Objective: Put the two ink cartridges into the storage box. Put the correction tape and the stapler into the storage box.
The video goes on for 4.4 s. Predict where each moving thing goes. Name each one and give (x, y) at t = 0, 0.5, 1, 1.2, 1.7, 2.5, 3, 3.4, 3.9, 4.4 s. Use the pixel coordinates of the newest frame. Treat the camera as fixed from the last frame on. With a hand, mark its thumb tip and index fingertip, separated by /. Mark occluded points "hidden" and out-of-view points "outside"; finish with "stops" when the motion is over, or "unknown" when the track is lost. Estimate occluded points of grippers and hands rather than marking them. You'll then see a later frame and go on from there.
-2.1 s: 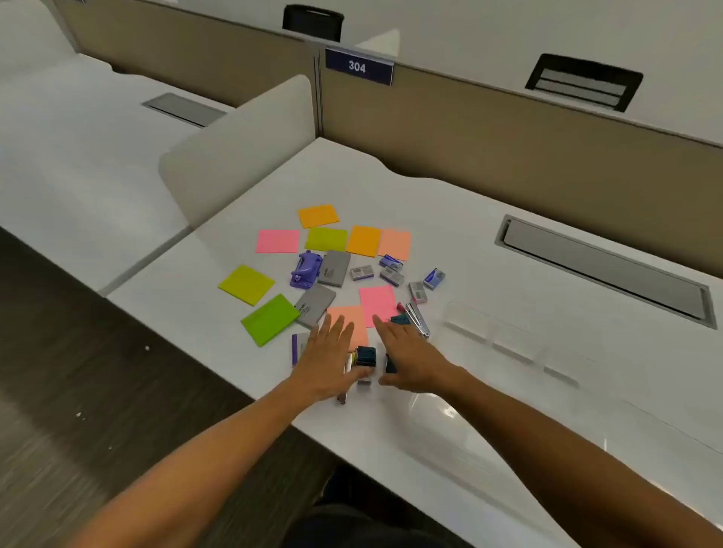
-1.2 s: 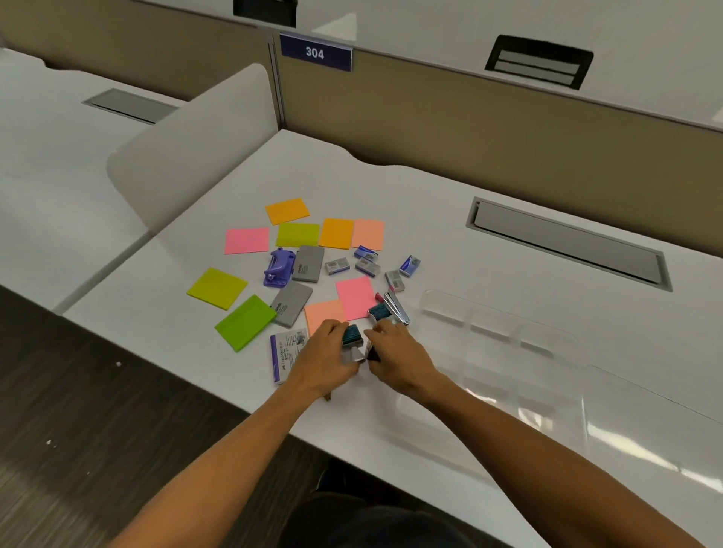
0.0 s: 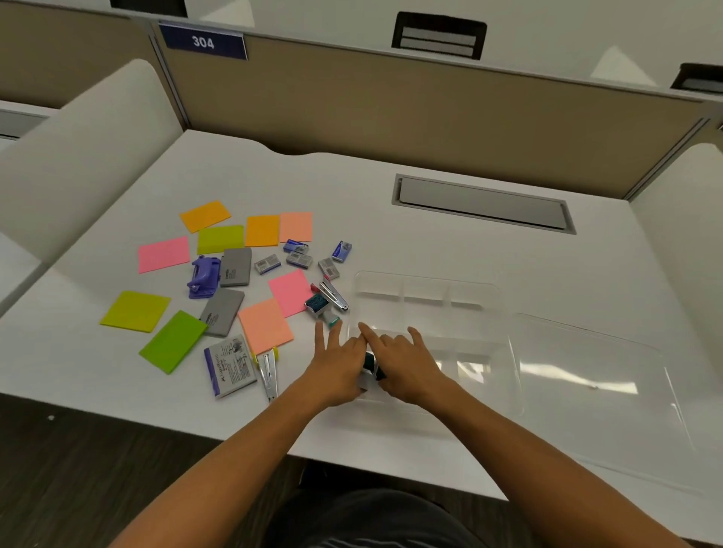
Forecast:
teal and grey stamp: (380, 372) (382, 364) (385, 357) stops
purple and white ink pad box: (230, 366) (230, 366) (230, 366) (230, 366) (228, 363) (210, 340) (269, 313) (394, 329) (452, 372) (448, 371)
yellow-tipped metal stapler: (268, 374) (268, 374) (268, 374) (268, 374) (258, 371) (275, 361) (360, 335) (467, 346) (502, 370) (484, 367)
left hand: (369, 383)/(367, 330) (370, 381)/(367, 330) (300, 355)/(274, 321) (256, 367)/(224, 338) (246, 393)/(212, 340) (192, 334)/(215, 338) (268, 324)/(273, 325) (389, 342)/(390, 314) (424, 376)/(434, 358) (408, 374)/(423, 361)
right hand: (377, 375)/(362, 322) (365, 369)/(360, 312) (309, 358)/(315, 307) (288, 376)/(291, 322) (251, 401)/(258, 347) (287, 382)/(282, 384) (368, 361)/(356, 352) (466, 368)/(458, 363) (503, 388)/(495, 390) (490, 385)/(497, 395)

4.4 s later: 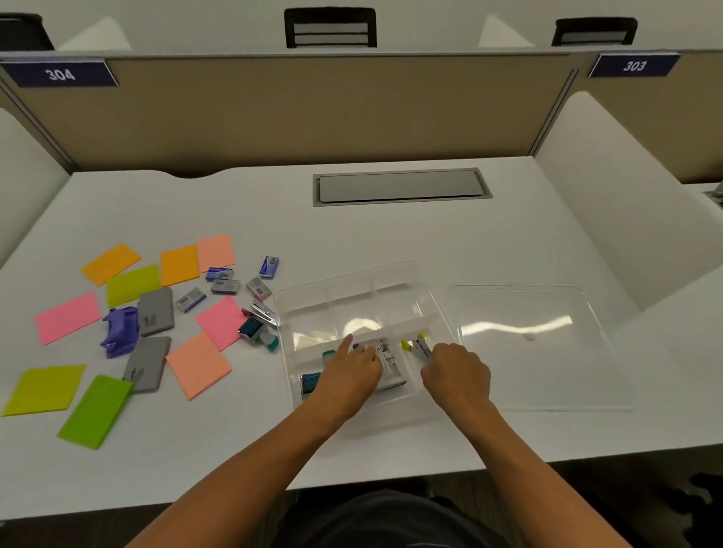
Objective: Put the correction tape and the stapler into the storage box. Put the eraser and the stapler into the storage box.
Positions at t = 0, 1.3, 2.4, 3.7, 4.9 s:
yellow-tipped metal stapler: (420, 350) (419, 362) (411, 362) stops
flat grey case: (147, 364) (147, 364) (147, 364) (144, 351) (368, 368)
red-tipped metal stapler: (262, 315) (262, 315) (262, 315) (248, 296) (428, 347)
left hand: (357, 375)/(369, 358) (358, 388)/(379, 356) (158, 381)/(127, 363) (161, 367)/(119, 344) (359, 387)/(365, 337)
right hand: (434, 364)/(440, 373) (413, 372)/(426, 359) (240, 367)/(248, 324) (257, 310)/(262, 287) (429, 365)/(441, 333)

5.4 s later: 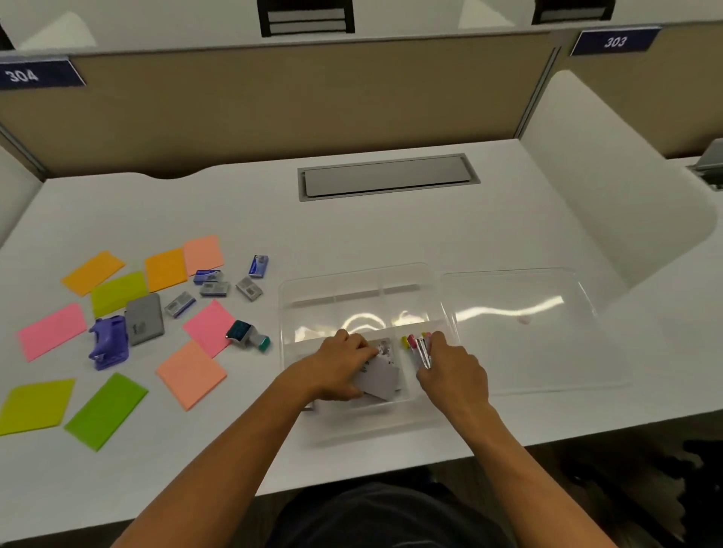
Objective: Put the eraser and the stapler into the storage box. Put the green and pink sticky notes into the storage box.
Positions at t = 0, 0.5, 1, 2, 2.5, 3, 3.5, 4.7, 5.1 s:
green sticky note pad: (106, 410) (106, 410) (106, 410) (106, 410) (128, 398) (161, 404) (163, 415) (229, 343) (255, 328)
salmon pink sticky note pad: (191, 374) (191, 374) (191, 374) (191, 374) (185, 374) (202, 391) (212, 388) (308, 308) (311, 315)
left hand: (366, 390)/(378, 346) (359, 378)/(390, 356) (373, 363)/(376, 328) (189, 402)/(168, 381) (154, 415)/(103, 401) (158, 419)/(141, 417) (170, 421)/(112, 406) (204, 331)/(199, 323) (235, 314)/(232, 307)
right hand: (425, 365)/(431, 342) (415, 363)/(423, 344) (385, 357)/(393, 325) (238, 385)/(230, 342) (198, 417)/(181, 378) (203, 414)/(210, 390) (213, 415)/(223, 350) (319, 316)/(321, 300) (322, 319)/(321, 309)

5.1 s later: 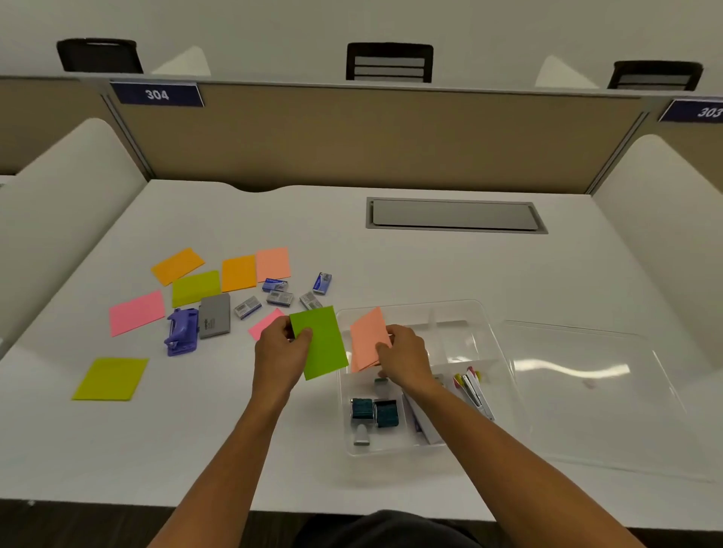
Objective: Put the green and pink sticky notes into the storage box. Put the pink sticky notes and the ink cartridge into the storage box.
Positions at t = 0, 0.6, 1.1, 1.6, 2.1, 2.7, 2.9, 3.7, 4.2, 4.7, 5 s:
teal and grey stamp: (301, 347) (301, 347) (301, 347) (301, 347) (301, 347) (301, 347) (301, 347) (297, 345) (291, 345) (348, 350) (360, 373)
green sticky note pad: (320, 342) (343, 348) (361, 343) stops
salmon pink sticky note pad: (369, 339) (373, 347) (384, 340) stops
bright pink sticky note pad: (264, 324) (264, 324) (264, 324) (264, 324) (264, 324) (272, 326) (272, 331) (269, 346) (269, 347) (274, 345) (292, 316)
left hand: (306, 326)/(303, 319) (329, 332)/(328, 324) (359, 335)/(347, 335) (348, 324)/(334, 314) (305, 339)/(296, 334) (295, 348)/(283, 331) (293, 358)/(278, 333) (280, 365)/(247, 341) (287, 372)/(242, 344) (261, 345)/(251, 336) (285, 325)/(278, 317)
right hand: (382, 346)/(381, 335) (381, 353)/(379, 335) (402, 355)/(403, 341) (385, 375)/(386, 354) (399, 381)/(391, 369) (368, 347)/(371, 320) (321, 351)/(317, 322) (311, 381)/(295, 341) (301, 362)/(294, 342) (357, 367)/(345, 340) (374, 394)/(361, 367)

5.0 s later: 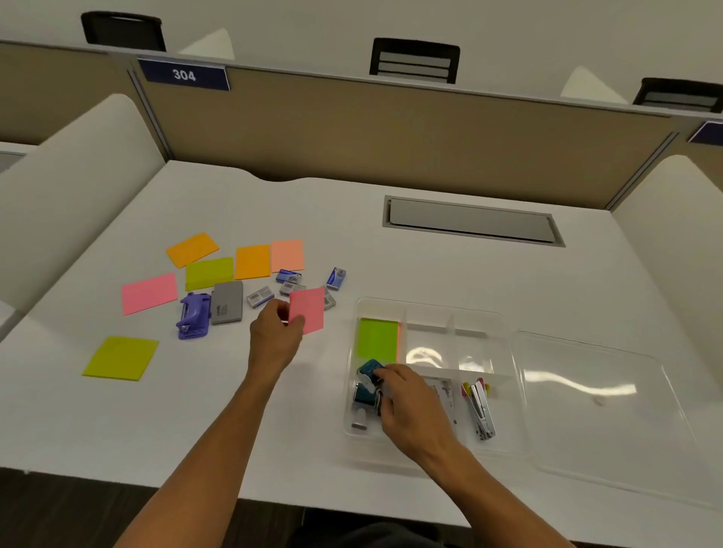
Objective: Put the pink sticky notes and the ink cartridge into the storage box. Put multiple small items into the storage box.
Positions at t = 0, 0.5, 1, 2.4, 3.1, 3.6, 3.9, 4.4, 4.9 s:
teal and grey stamp: (372, 372) (369, 394) (364, 397) (369, 404) (374, 408) stops
bright pink sticky note pad: (307, 310) (368, 320) (384, 339) (380, 332) stops
pair of small blue and grey staple boxes: (333, 287) (333, 287) (333, 287) (333, 287) (333, 287) (332, 291) (331, 300) (333, 303) (368, 293)
bunch of small blue and grey staple boxes: (288, 277) (288, 277) (288, 277) (288, 277) (288, 277) (290, 275) (287, 284) (283, 295) (273, 297)
small grey staple box: (290, 289) (290, 289) (290, 289) (290, 289) (290, 289) (290, 289) (302, 293) (295, 303) (296, 312)
left hand: (300, 318)/(294, 310) (342, 306)/(352, 298) (372, 313)/(384, 304) (320, 345)/(294, 316) (279, 311)/(262, 283) (301, 302)/(293, 265) (305, 300)/(297, 279) (303, 305)/(281, 295) (291, 294)/(274, 297)
right hand: (386, 394)/(374, 366) (390, 415)/(373, 391) (390, 425)/(364, 395) (370, 417)/(352, 392) (312, 308)/(327, 269) (318, 314)/(335, 268) (312, 310)/(333, 272) (317, 308)/(330, 291) (342, 297)/(356, 279)

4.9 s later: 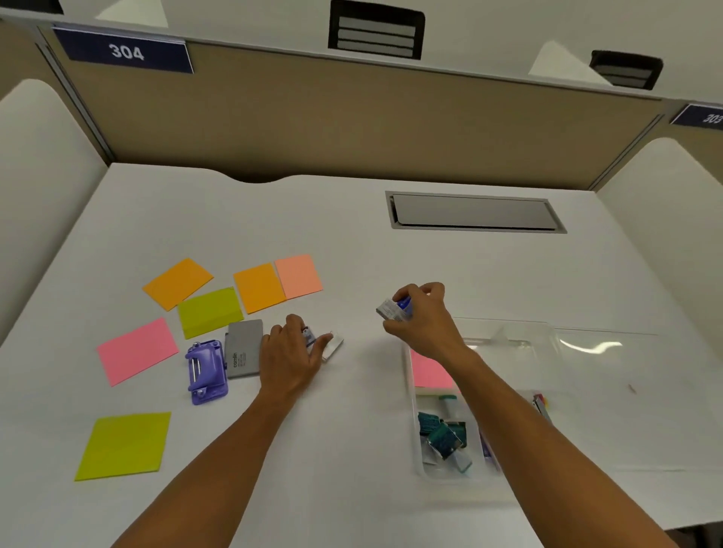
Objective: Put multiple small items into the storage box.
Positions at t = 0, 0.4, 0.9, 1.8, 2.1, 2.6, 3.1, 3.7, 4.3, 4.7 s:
pair of small blue and grey staple boxes: (395, 308) (452, 335) (454, 360) (454, 360) (454, 360) (446, 359) (443, 361) (455, 360) (455, 362) (452, 369)
bunch of small blue and grey staple boxes: (306, 337) (302, 326) (466, 323) (486, 372) (478, 368) (478, 368) (468, 365) (489, 351) (473, 350) (471, 354)
clear plastic storage box: (488, 395) (488, 395) (488, 395) (488, 395) (488, 395) (475, 398) (469, 397) (468, 395) (458, 395) (458, 395)
left hand: (327, 330)/(301, 333) (315, 309)/(298, 321) (480, 311)/(451, 325) (485, 343)/(479, 326) (459, 351)/(459, 340) (445, 362)/(447, 354) (455, 344)/(454, 341) (482, 369)/(478, 359) (464, 372)/(458, 362) (462, 374)/(466, 363)
right hand: (386, 326)/(398, 303) (452, 357)/(461, 331) (488, 373)/(481, 340) (527, 366)/(521, 342) (515, 364)/(507, 343) (497, 378)/(483, 360) (489, 377)/(479, 361) (492, 382)/(489, 358) (489, 369)/(483, 354) (486, 388)/(476, 360)

